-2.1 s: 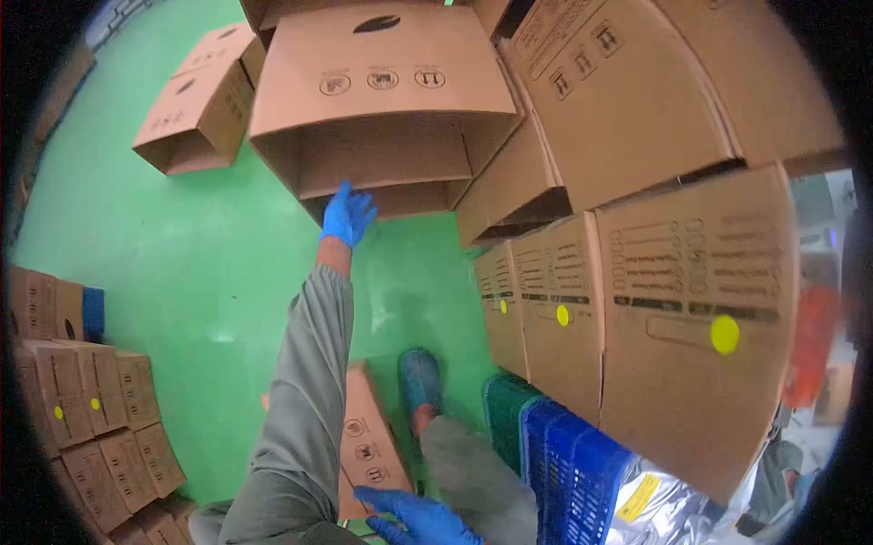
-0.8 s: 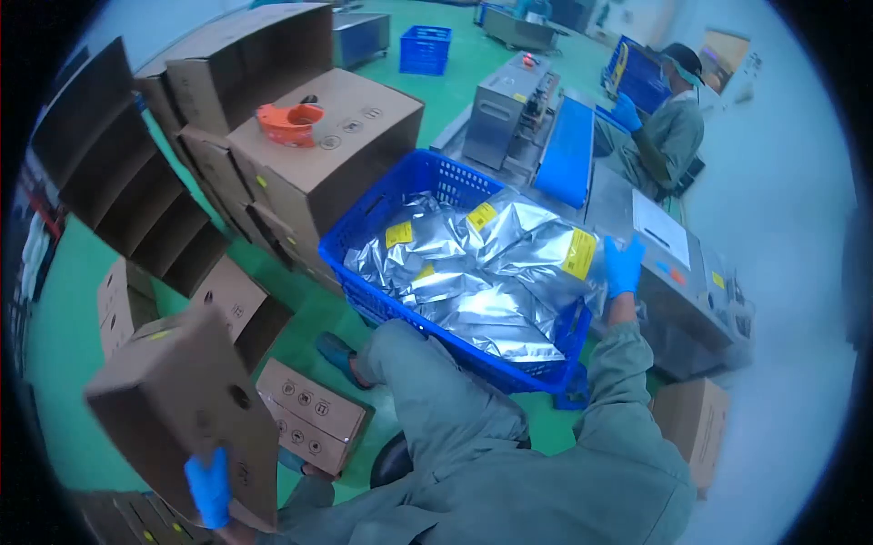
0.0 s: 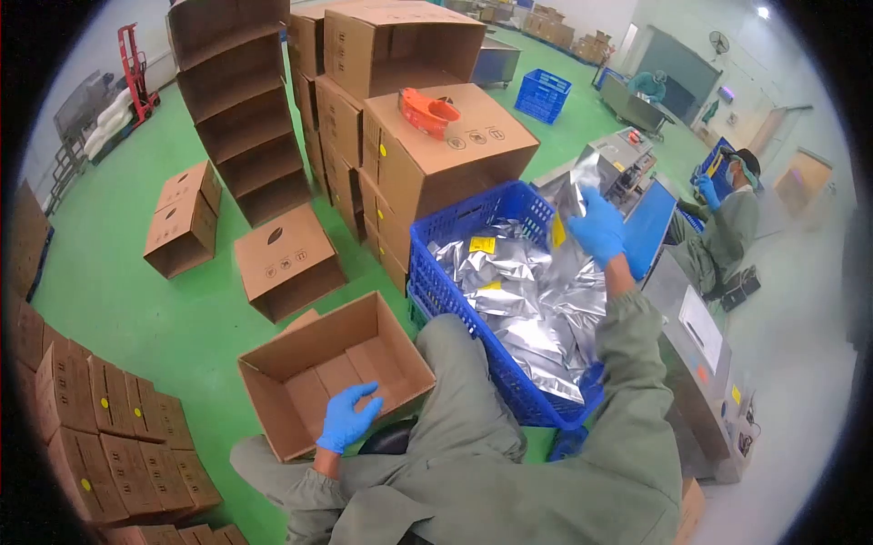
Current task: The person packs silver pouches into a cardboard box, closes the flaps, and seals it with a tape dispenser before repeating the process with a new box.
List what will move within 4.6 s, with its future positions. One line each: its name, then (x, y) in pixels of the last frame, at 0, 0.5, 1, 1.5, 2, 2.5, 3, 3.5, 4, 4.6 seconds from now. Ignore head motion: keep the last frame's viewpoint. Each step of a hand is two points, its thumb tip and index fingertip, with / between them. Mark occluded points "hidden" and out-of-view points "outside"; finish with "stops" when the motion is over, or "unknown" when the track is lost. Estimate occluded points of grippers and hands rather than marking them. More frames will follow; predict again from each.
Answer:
silver pouch with yellow label: (573, 211) (304, 315) (286, 333) (283, 323) (302, 390) stops
silver pouch with yellow label: hidden hidden hidden hidden hidden (508, 303) (371, 312) (312, 323) (331, 357) (363, 371)
left hand: (382, 403)/(379, 389) (305, 328)/(302, 321) (278, 345)/(278, 344) (264, 344)/(253, 328) (312, 410)/(296, 399) (350, 435)/(342, 425) (383, 343)/(335, 282) (295, 350)/(280, 319) (276, 327)/(262, 298) (363, 412)/(351, 413)
right hand: (572, 216)/(583, 195) (409, 352)/(413, 331) (295, 339)/(295, 322) (318, 335)/(318, 320) (329, 414)/(327, 413) (505, 255)/(512, 265) (421, 267)/(390, 227) (326, 321)/(325, 297) (337, 312)/(335, 274) (487, 279)/(517, 259)

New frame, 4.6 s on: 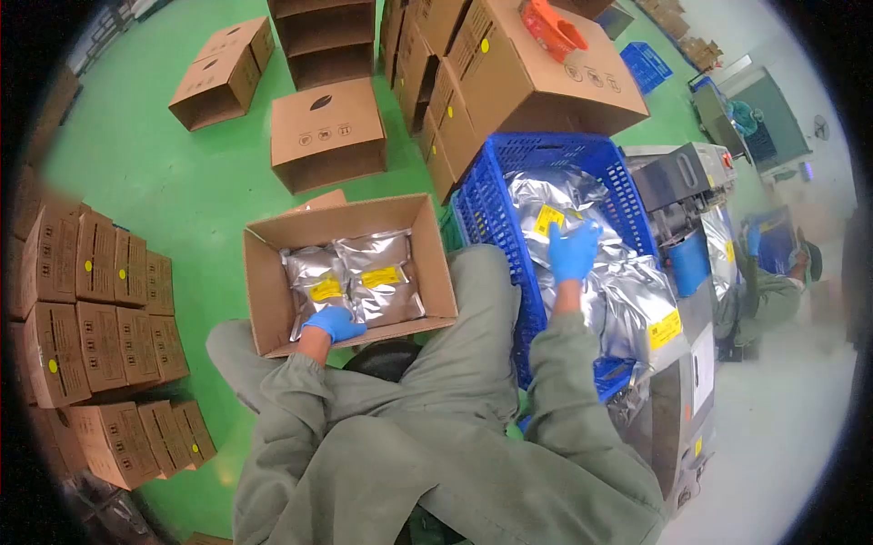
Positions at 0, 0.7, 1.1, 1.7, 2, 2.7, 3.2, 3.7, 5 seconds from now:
silver pouch with yellow label: hidden (564, 285) (577, 269) (438, 205) (356, 243) (321, 227) (319, 268) (327, 237) (314, 279)
left hand: (366, 323)/(351, 319) (389, 293)/(387, 291) (396, 297)/(390, 291) (426, 260)/(425, 219) (341, 277)/(329, 238) (287, 249)/(285, 219) (232, 219)/(235, 202) (306, 265)/(289, 224) (328, 313)/(337, 294)
right hand: (549, 227)/(585, 219) (574, 201)/(572, 204) (541, 240)/(539, 241) (514, 252)/(505, 221) (374, 282)/(371, 248) (355, 243)/(376, 186) (361, 274)/(364, 230) (369, 243)/(377, 204) (662, 292)/(695, 293)

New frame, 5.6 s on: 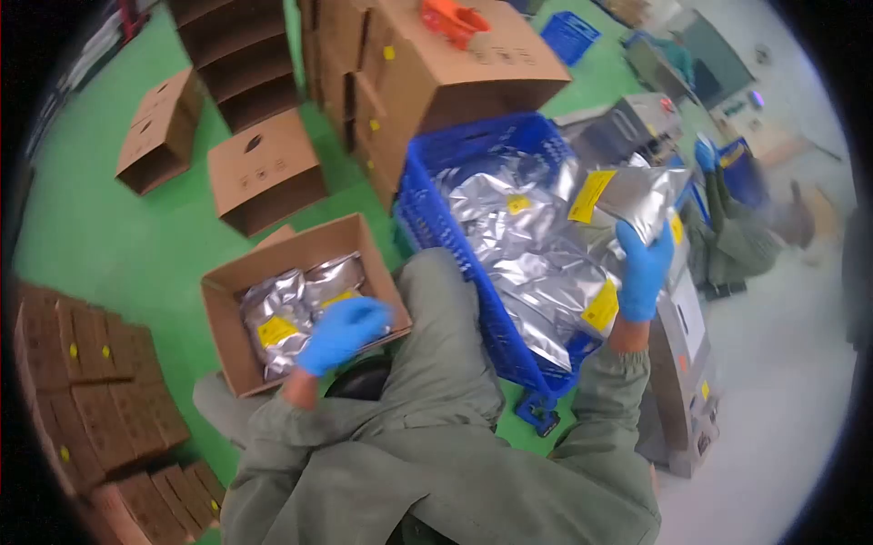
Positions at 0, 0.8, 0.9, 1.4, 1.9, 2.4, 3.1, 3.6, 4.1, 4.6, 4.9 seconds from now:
silver pouch with yellow label: (628, 199) (284, 266) (288, 261) (288, 237) (335, 298) (339, 295) hidden hidden hidden hidden hidden
silver pouch with yellow label: (580, 293) (580, 293) (580, 293) (580, 293) (580, 293) (582, 289) (296, 277) (272, 283) (257, 270) (278, 319) (275, 314)
left hand: (379, 320)/(382, 309) (242, 308)/(245, 294) (245, 303)/(249, 294) (255, 286)/(244, 274) (345, 317)/(328, 269) (355, 322)/(344, 270) (278, 314)/(274, 299) (237, 305)/(237, 285) (236, 315)/(232, 309) (232, 354)/(224, 354) (229, 353)/(223, 347)
right hand: (616, 228)/(629, 213) (296, 299)/(293, 274) (297, 300)/(296, 274) (293, 268)/(303, 235) (492, 273)/(513, 241) (595, 294)/(603, 285) (317, 285)/(310, 267) (276, 305)/(276, 282) (272, 274)/(274, 253) (292, 324)/(261, 288) (278, 341)/(256, 316)

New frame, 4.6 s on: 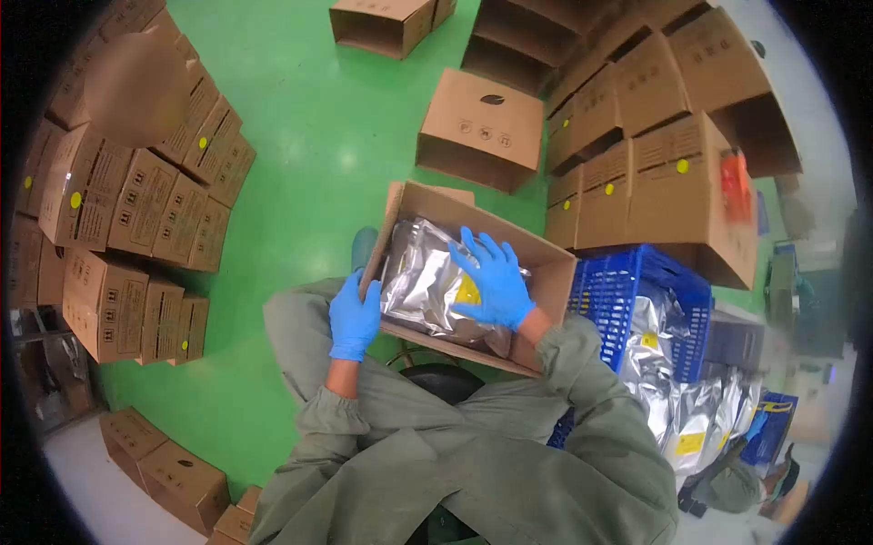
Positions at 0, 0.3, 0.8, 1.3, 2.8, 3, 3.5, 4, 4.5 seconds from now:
brown cardboard box: (467, 279) (465, 274) (451, 257) (443, 251) (439, 249) (443, 250) (446, 248) (440, 263) (438, 257)
orange tape dispenser: (735, 187) (735, 187) (735, 187) (735, 187) (483, 269) (456, 287) (461, 299) (431, 212) (434, 213)
silver pouch with yellow label: (439, 283) (428, 271) (436, 246) (436, 246) hidden hidden hidden hidden hidden
left hand: (376, 281)/(359, 268) (370, 275)/(362, 261) (383, 178)/(374, 174) (428, 245)/(410, 211) (449, 209)/(440, 174) (452, 218)/(445, 186) (456, 254)/(450, 263) (414, 179)/(401, 178) (440, 178)/(415, 178)
right hand: (455, 303)/(455, 250) (417, 299)/(414, 259) (479, 325)/(482, 294) (485, 236)/(483, 223) (484, 292)/(528, 246) (452, 311)/(482, 267) (451, 320)/(482, 276) (426, 225)/(445, 185) (434, 235)/(451, 196)

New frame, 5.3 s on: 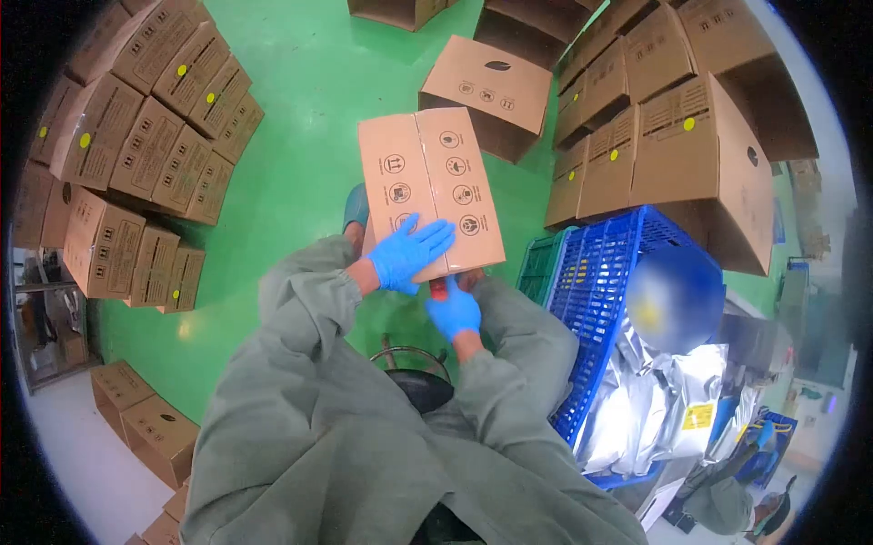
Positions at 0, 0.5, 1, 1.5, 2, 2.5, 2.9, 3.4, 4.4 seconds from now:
brown cardboard box: (431, 195) (429, 197) (440, 206) (359, 200) (29, 265) (82, 184) (82, 184) hidden hidden
brown cardboard box: (487, 95) (487, 95) (487, 95) (487, 95) (487, 95) (487, 95) (487, 95) (490, 75) (467, 253)
orange tape dispenser: (438, 287) (747, 230) (749, 168) stops
silver pouch with yellow label: (693, 402) (693, 402) (693, 402) (693, 402) (693, 402) (693, 402) (693, 402) (693, 402) (687, 427)
left hand: (418, 287)/(451, 240) (429, 345)/(437, 329) (357, 130)/(367, 134) (206, 208)/(193, 199) (36, 328)/(39, 319) (280, 229)/(285, 211) (480, 117)/(480, 128) (483, 34)/(484, 39) (428, 320)/(435, 305)
right hand: (433, 304)/(448, 275) (718, 247)/(747, 214) (579, 203)/(572, 193) (461, 184)/(439, 172) (47, 200)/(46, 203) (447, 275)/(446, 280) (472, 258)/(474, 243) (581, 250)/(578, 229) (706, 467)/(709, 473)

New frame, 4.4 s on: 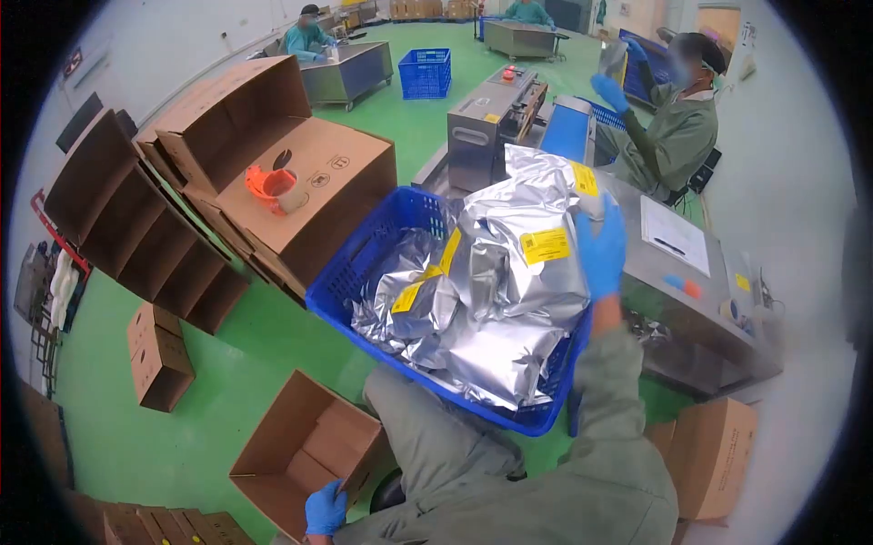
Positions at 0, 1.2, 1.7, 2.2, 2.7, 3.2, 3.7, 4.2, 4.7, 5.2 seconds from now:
brown cardboard box: (308, 454) (308, 455) (295, 466) (247, 519) (247, 519) (247, 519) (247, 519) (262, 475) (289, 467) (258, 491)
silver pouch with yellow label: (529, 252) (493, 277) (493, 277) (493, 277) (493, 277) (493, 277) (493, 277) (493, 277) (473, 278) (270, 429)
silver pouch with yellow label: (552, 177) (593, 193) (623, 209) (282, 432) (240, 448) (230, 453) (296, 481) (302, 476) stops
left hand: (346, 493)/(342, 483) (365, 487)/(358, 484) (352, 484)/(347, 475) (268, 457)/(284, 429) (239, 471)/(236, 455) (228, 480)/(217, 468) (294, 493)/(278, 491) (339, 495)/(334, 492) (345, 496)/(341, 489) (286, 455)/(286, 431)
right hand: (572, 230)/(589, 216) (580, 216)/(604, 193) (638, 195)/(639, 192) (316, 484)/(279, 448) (264, 463)/(267, 457) (248, 468)/(235, 441) (308, 476)/(310, 454) (407, 308)/(432, 255) (474, 289)/(492, 271) (314, 445)/(300, 409)

